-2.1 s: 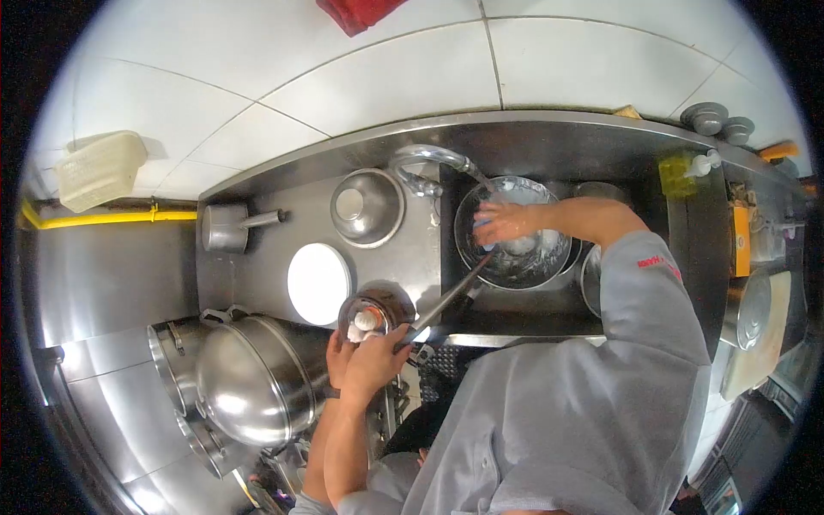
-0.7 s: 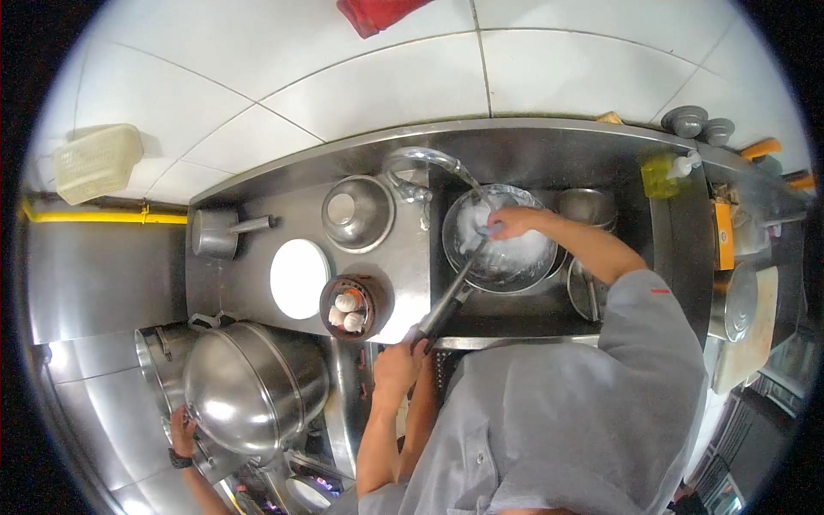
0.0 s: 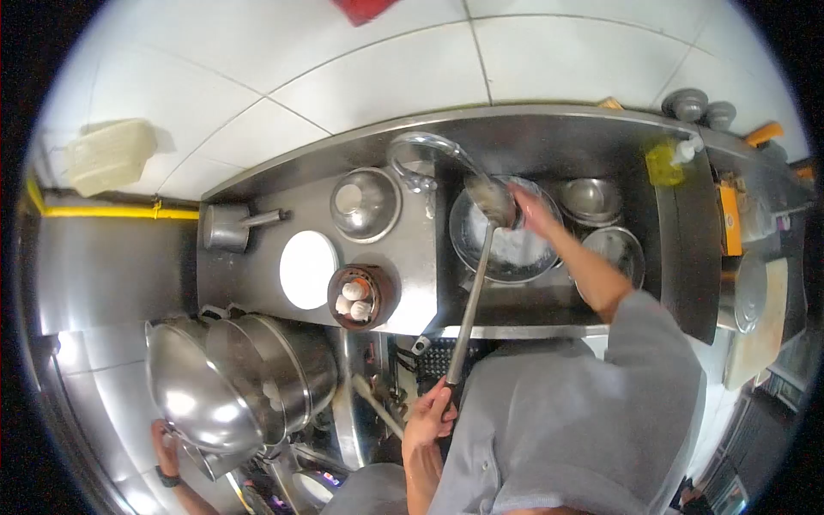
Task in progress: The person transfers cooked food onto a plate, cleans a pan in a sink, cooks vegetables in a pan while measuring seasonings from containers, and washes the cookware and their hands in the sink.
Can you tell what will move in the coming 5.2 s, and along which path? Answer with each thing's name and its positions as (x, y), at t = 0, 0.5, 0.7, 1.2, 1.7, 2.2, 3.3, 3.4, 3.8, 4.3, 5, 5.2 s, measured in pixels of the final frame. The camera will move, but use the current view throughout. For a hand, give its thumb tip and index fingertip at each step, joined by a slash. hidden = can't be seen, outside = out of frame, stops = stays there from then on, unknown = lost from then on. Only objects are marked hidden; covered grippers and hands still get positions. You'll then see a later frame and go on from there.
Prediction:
long steel ladle: (479, 278) (466, 299) (472, 315) (494, 311) (513, 311) (497, 300) (495, 313) (493, 317) (460, 309) (462, 313) (502, 308) (504, 309)
blue-green sponge: (514, 203) (496, 199) (486, 208) (472, 194) (483, 194) (541, 200) (610, 240) (615, 252) (616, 265) (617, 280) stops
left hand: (448, 391)/(449, 376) (455, 402)/(460, 388) (458, 408)/(464, 396) (477, 414)/(486, 401) (499, 409)/(506, 397) (487, 402)/(493, 389) (480, 413)/(466, 396) (479, 415)/(464, 398) (449, 408)/(436, 394) (452, 415)/(441, 412) (511, 393)/(504, 393) (510, 391)/(504, 392)
right hand: (509, 191)/(506, 181) (491, 212)/(493, 196) (484, 216)/(484, 194) (473, 203)/(469, 194) (487, 179)/(473, 181) (556, 180)/(533, 179) (611, 238)/(610, 223) (617, 256)/(617, 243) (506, 190)/(500, 184) (472, 195)/(453, 202) (480, 185)/(489, 192) (447, 188)/(447, 192)

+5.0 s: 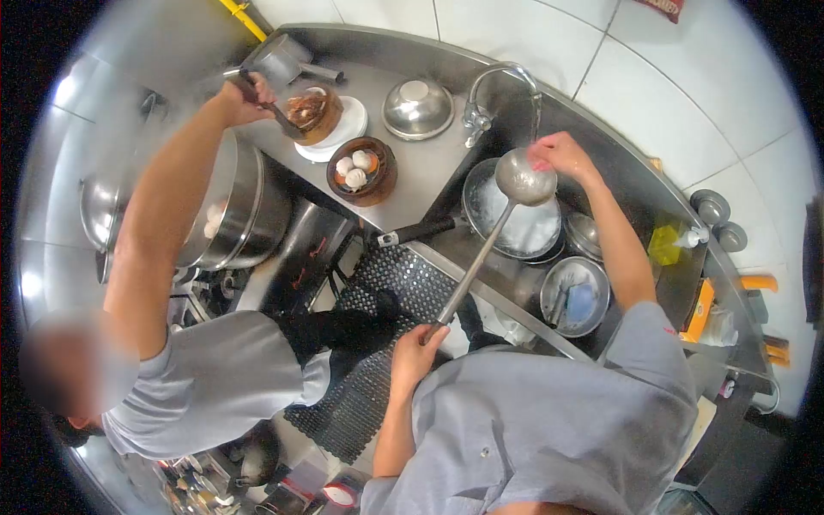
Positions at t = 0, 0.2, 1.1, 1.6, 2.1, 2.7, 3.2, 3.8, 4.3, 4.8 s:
long steel ladle: (484, 248) (486, 249) (488, 264) (488, 257) (483, 268) (482, 267) (480, 264) (460, 249) (388, 365) (357, 492)
left hand: (446, 331)/(436, 333) (448, 328)/(437, 331) (449, 342)/(440, 344) (447, 337)/(438, 338) (446, 343)/(433, 341) (446, 346)/(436, 344) (449, 350)/(440, 350) (412, 333)/(400, 320) (362, 435)/(350, 429) outside
right hand: (528, 144)/(530, 156) (504, 128)/(499, 134) (467, 135)/(460, 153) (520, 154)/(520, 158) (472, 128)/(467, 135) (521, 146)/(517, 153) (475, 129)/(471, 138) (514, 117)/(515, 128) (512, 171)/(516, 185) (397, 442)/(405, 438)

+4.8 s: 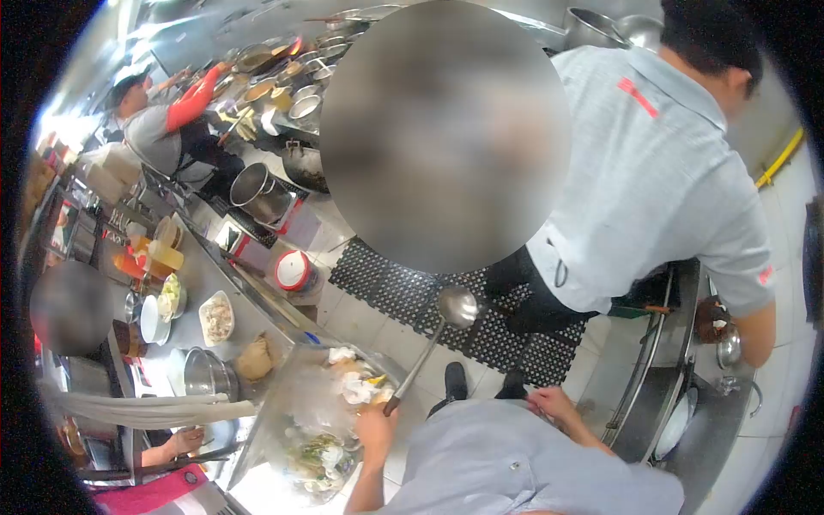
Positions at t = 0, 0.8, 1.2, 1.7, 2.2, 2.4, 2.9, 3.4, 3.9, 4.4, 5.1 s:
long steel ladle: (426, 351) (400, 157) (410, 108) (471, 100) (506, 106) (517, 105) (503, 102) (525, 118) (517, 105) (525, 105) (484, 107)
small steel mixing bowl: (173, 297) (173, 297) (173, 297) (176, 288) (236, 166) (332, 98) (481, 83) (496, 73) (483, 33) (363, 101) (316, 190)
chopped vegetables: (169, 296) (169, 296) (169, 296) (176, 287) (237, 169) (332, 99) (481, 84) (495, 86) (501, 74) (490, 81) (484, 99)
left hand: (397, 409)/(388, 407) (215, 301)/(221, 299) (183, 282)/(187, 280) (188, 262)/(190, 265) (232, 177)/(229, 180) (315, 106)/(312, 107) (464, 80)/(460, 80) (492, 74)/(495, 72) (466, 39)/(467, 35) (352, 112)/(347, 112) (307, 209)/(305, 210)
right hand: (530, 397)/(530, 402) (413, 202)/(413, 195) (419, 158)/(420, 149) (448, 128)/(457, 125) (488, 134)/(496, 129) (504, 137)/(514, 130) (509, 138)/(518, 125) (524, 151)/(535, 140) (528, 136)/(534, 123) (535, 138)/(540, 128) (489, 140)/(497, 125)

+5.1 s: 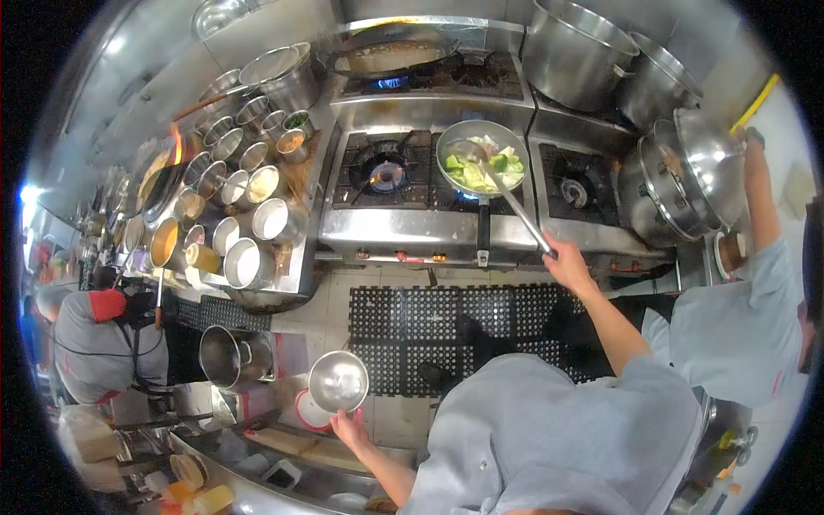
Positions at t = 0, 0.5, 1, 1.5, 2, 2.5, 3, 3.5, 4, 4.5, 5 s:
long steel ladle: (506, 194) (563, 175) (545, 185) (534, 201) stops
small steel mixing bowl: (339, 382) (358, 365) (355, 385) (323, 401) (325, 405) (318, 401) (262, 483) outside hidden hidden hidden
left hand: (343, 407)/(339, 406) (361, 393)/(356, 393) (360, 411)/(357, 409) (331, 425)/(330, 426) (332, 431)/(330, 432) (329, 428)/(327, 428) (295, 497)/(296, 498) (294, 428)/(298, 423) (312, 378)/(315, 380) (329, 392)/(332, 394) (332, 430)/(333, 434)
right hand: (544, 255)/(543, 228) (573, 240)/(578, 214) (547, 228)/(553, 209) (410, 265)/(409, 263) (422, 254)/(423, 255) (420, 254)/(422, 254) (413, 323)/(419, 324) (294, 283)/(295, 283) (266, 81)/(261, 93) (405, 264)/(400, 266) (427, 260)/(421, 259)

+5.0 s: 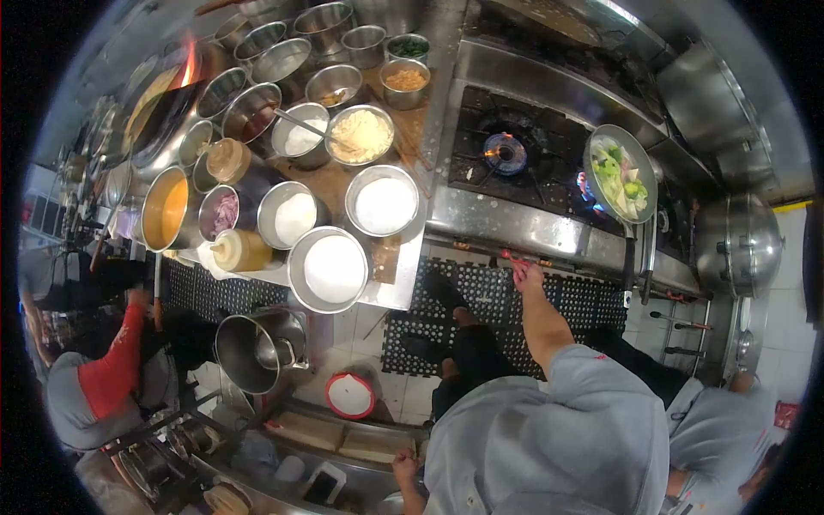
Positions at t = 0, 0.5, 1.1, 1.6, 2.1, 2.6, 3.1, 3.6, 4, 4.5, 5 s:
fine mesh strainer with steel handle: outside outside outside outside outside hidden outside (586, 0) outside outside outside
left hand: (409, 447)/(410, 450) (403, 424)/(403, 424) (406, 431)/(408, 433) (411, 428)/(410, 429) (411, 411)/(410, 411) (412, 389)/(412, 388) (403, 366)/(403, 365) (400, 369)/(400, 370) (406, 376)/(406, 377) stops
right hand: (530, 262)/(523, 259) (536, 259)/(528, 255) (535, 261)/(528, 257) (528, 269)/(521, 270) outside/(402, 13) outside (666, 46)/(659, 27) (640, 70)/(636, 64) (613, 52)/(615, 55) (602, 37)/(608, 44) (640, 44)/(638, 44)

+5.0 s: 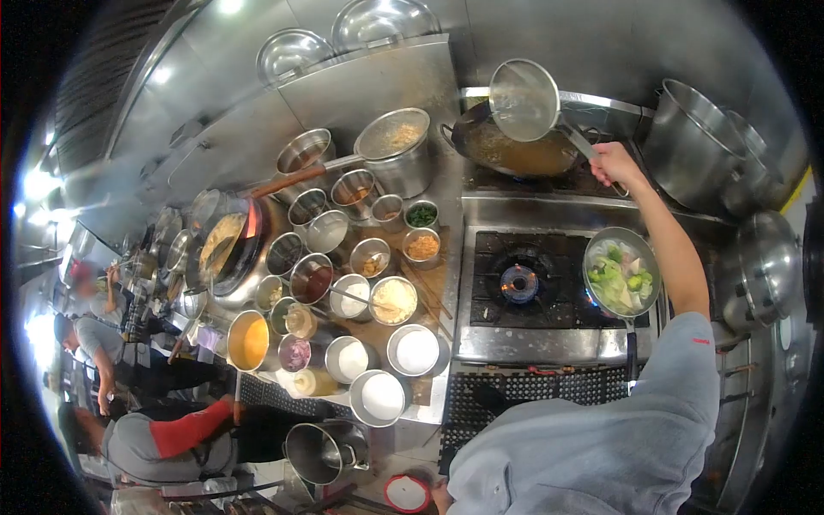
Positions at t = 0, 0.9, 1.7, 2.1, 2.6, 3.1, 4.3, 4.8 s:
long steel ladle: (663, 312) (663, 312) (663, 312) (663, 312) (663, 312) (663, 312) (671, 311) (662, 293)
chopped vegetables: (621, 277) (621, 277) (621, 277) (621, 277) (621, 277) (621, 277) (643, 291) (627, 285)
fine mesh strainer with steel handle: (524, 99) (376, 135) stops
left hand: (447, 476)/(448, 477) outside/(495, 513) outside outside outside outside (609, 463)/(603, 465) (596, 486)/(591, 486)
right hand: (592, 160)/(590, 162) (378, 157)/(369, 162) outside unknown

